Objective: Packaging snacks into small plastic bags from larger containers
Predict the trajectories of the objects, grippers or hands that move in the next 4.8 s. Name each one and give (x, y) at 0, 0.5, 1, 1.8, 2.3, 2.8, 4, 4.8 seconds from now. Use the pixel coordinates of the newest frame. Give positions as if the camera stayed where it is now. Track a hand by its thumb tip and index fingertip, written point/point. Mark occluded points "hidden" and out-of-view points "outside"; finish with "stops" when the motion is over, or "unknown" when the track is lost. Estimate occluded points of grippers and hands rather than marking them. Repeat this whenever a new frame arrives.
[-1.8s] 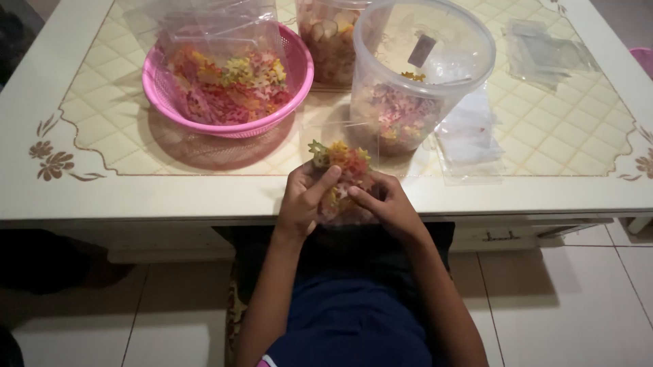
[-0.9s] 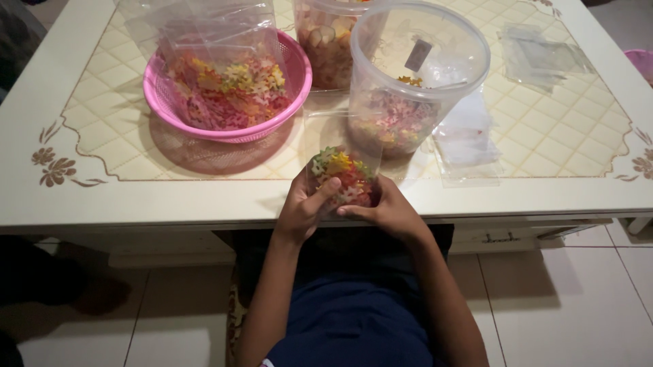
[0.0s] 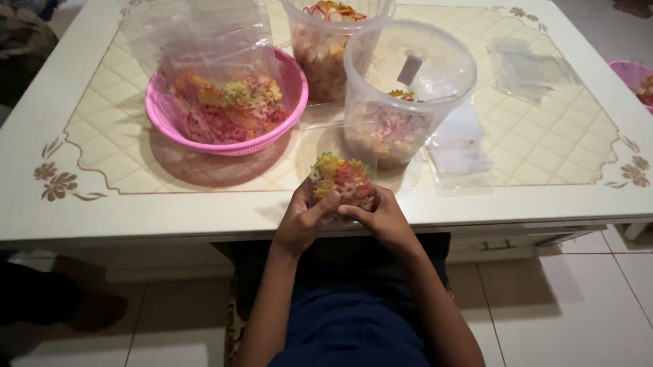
left hand: (338, 192)/(340, 165) (353, 196)/(346, 185) (345, 190)/(347, 179) (338, 179)/(341, 171) (338, 168)/(335, 145) (349, 170)/(344, 157) (358, 185)/(354, 166) (353, 183)/(348, 162)
right hand: (332, 209)/(341, 200) (340, 207)/(346, 204) (335, 197)/(348, 210) (335, 198)/(346, 198) (332, 193)/(345, 192) (342, 204)/(365, 213) (332, 216)/(356, 208) (338, 202)/(357, 210)

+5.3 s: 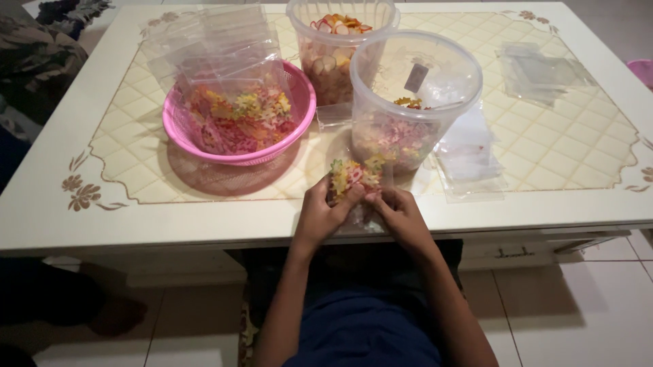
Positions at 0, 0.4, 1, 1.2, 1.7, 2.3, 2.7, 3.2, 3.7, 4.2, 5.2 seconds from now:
small clear bag of colorful snacks: (356, 185) (356, 188) (358, 185) (359, 183) (357, 180) (354, 178) (351, 181) (347, 184) (348, 184) (344, 187) (334, 208)
left hand: (366, 188)/(353, 181) (354, 221)/(348, 206) (354, 213)/(346, 213) (351, 205)/(346, 211) (350, 204)/(352, 204) (346, 174)/(350, 179) (348, 180)/(342, 162) (345, 173)/(343, 164) (343, 169)/(345, 159) (342, 171)/(339, 159) (300, 149)/(345, 125)
right hand: (362, 195)/(372, 212) (356, 200)/(364, 206) (355, 217)/(359, 210) (353, 216)/(358, 206) (355, 205)/(361, 218) (353, 199)/(352, 207) (351, 182)/(352, 179) (347, 180)/(347, 186) (346, 175)/(346, 173) (345, 180)/(347, 160) (346, 188)/(338, 179)

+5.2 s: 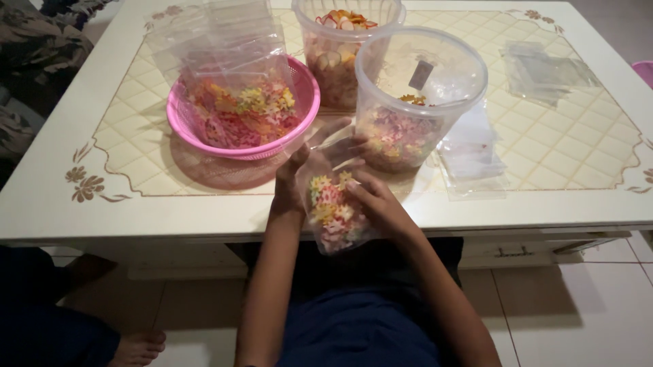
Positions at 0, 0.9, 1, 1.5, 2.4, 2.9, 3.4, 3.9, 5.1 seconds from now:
small clear bag of colorful snacks: (335, 202) (326, 132) (326, 129) (334, 124) (333, 108) (344, 104) (338, 105) (326, 111) (338, 107)
small spoon: (446, 103) hidden hidden hidden (401, 71) (391, 70) hidden hidden (400, 70)
left hand: (302, 141)/(347, 119) (354, 125)/(336, 83) (354, 123)/(337, 82) (360, 124)/(345, 80) (364, 106)/(340, 77) (374, 111)/(352, 80) (371, 106)/(350, 82) (353, 110)/(330, 77) (366, 110)/(347, 82)
right hand: (346, 182)/(339, 173) (410, 114)/(409, 119) (408, 120)/(406, 123) (383, 112)/(384, 109) (460, 47)/(417, 64) (450, 25)/(403, 60) (429, 37)/(389, 48) (405, 102)/(408, 98) (452, 51)/(418, 62)

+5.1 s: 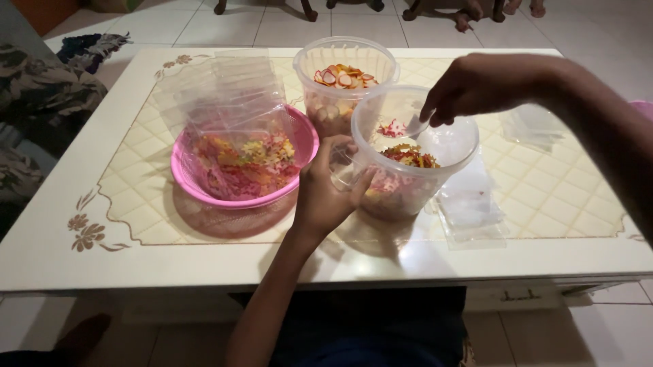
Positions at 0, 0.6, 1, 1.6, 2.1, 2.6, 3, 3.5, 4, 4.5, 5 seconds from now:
small clear bag of colorful snacks: (345, 169) (332, 180) (333, 220) (346, 236) (342, 231) (337, 231) (338, 232) (331, 236) (337, 240) (345, 241) (355, 238)
left hand: (372, 172)/(354, 146) (349, 162)/(328, 136) (307, 169)/(337, 141) (338, 224)/(357, 188) (354, 242)/(353, 225) (354, 249)/(351, 227) (342, 234)/(345, 223) (350, 243)/(343, 235) (344, 237)/(340, 239) (349, 232)/(349, 235) (364, 233)/(361, 234)
right hand: (455, 114)/(423, 121) (434, 95)/(430, 91) (401, 130)/(397, 116) (335, 269)/(352, 260) (334, 260)/(357, 262) (331, 263)/(342, 261) (332, 261)/(335, 249) (331, 264)/(339, 258) (329, 271)/(334, 261) (336, 262)/(341, 248) (342, 262)/(351, 252)

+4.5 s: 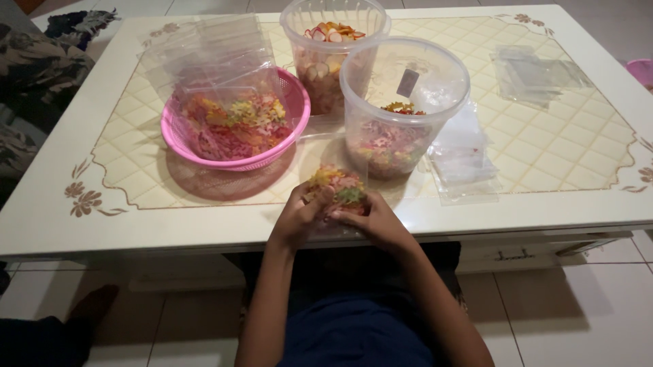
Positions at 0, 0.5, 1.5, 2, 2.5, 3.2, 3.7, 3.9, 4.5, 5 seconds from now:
small clear bag of colorful snacks: (337, 196) (346, 193) (348, 190) (348, 184) (344, 179) (342, 177) (335, 184) (341, 189) stops
left hand: (340, 186)/(341, 190) (354, 186)/(352, 189) (357, 203)/(355, 187) (353, 209)/(347, 195) (347, 200)/(338, 200) (342, 199)/(345, 187) (333, 189)/(336, 202) (346, 207)/(345, 180) (348, 198)/(341, 188) (350, 202)/(340, 183)
right hand: (328, 216)/(333, 204) (334, 216)/(342, 207) (340, 214)/(345, 196) (344, 216)/(351, 205) (346, 205)/(355, 209) (347, 212)/(352, 214) (347, 226)/(351, 204) (342, 214)/(357, 214) (338, 213)/(350, 215) (332, 224)/(336, 207)

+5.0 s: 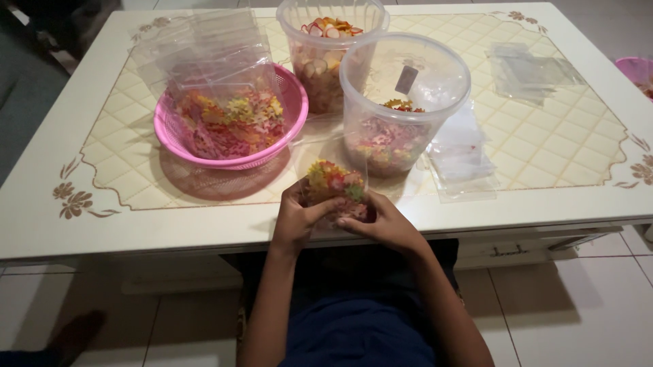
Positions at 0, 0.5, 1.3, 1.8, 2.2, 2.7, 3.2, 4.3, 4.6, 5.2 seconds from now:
small clear bag of colorful snacks: (336, 190) (334, 189) (332, 189) (327, 191) (329, 192) (341, 183) (343, 184) (329, 129) (324, 127) (322, 128)
left hand: (348, 201)/(337, 182) (342, 195)/(333, 189) (339, 198)/(329, 171) (335, 190)/(330, 172) (339, 176)/(337, 188) (339, 173)/(330, 181) (348, 175)/(349, 172) (355, 127)/(337, 91) (351, 126)/(334, 91) (348, 124)/(331, 90)
right hand: (330, 223)/(334, 206) (334, 227)/(334, 203) (341, 218)/(351, 221) (334, 212)/(343, 220) (331, 213)/(347, 220) (335, 210)/(349, 213) (337, 203)/(348, 205) (396, 123)/(394, 116) (394, 103)/(397, 95) (385, 109)/(388, 111)

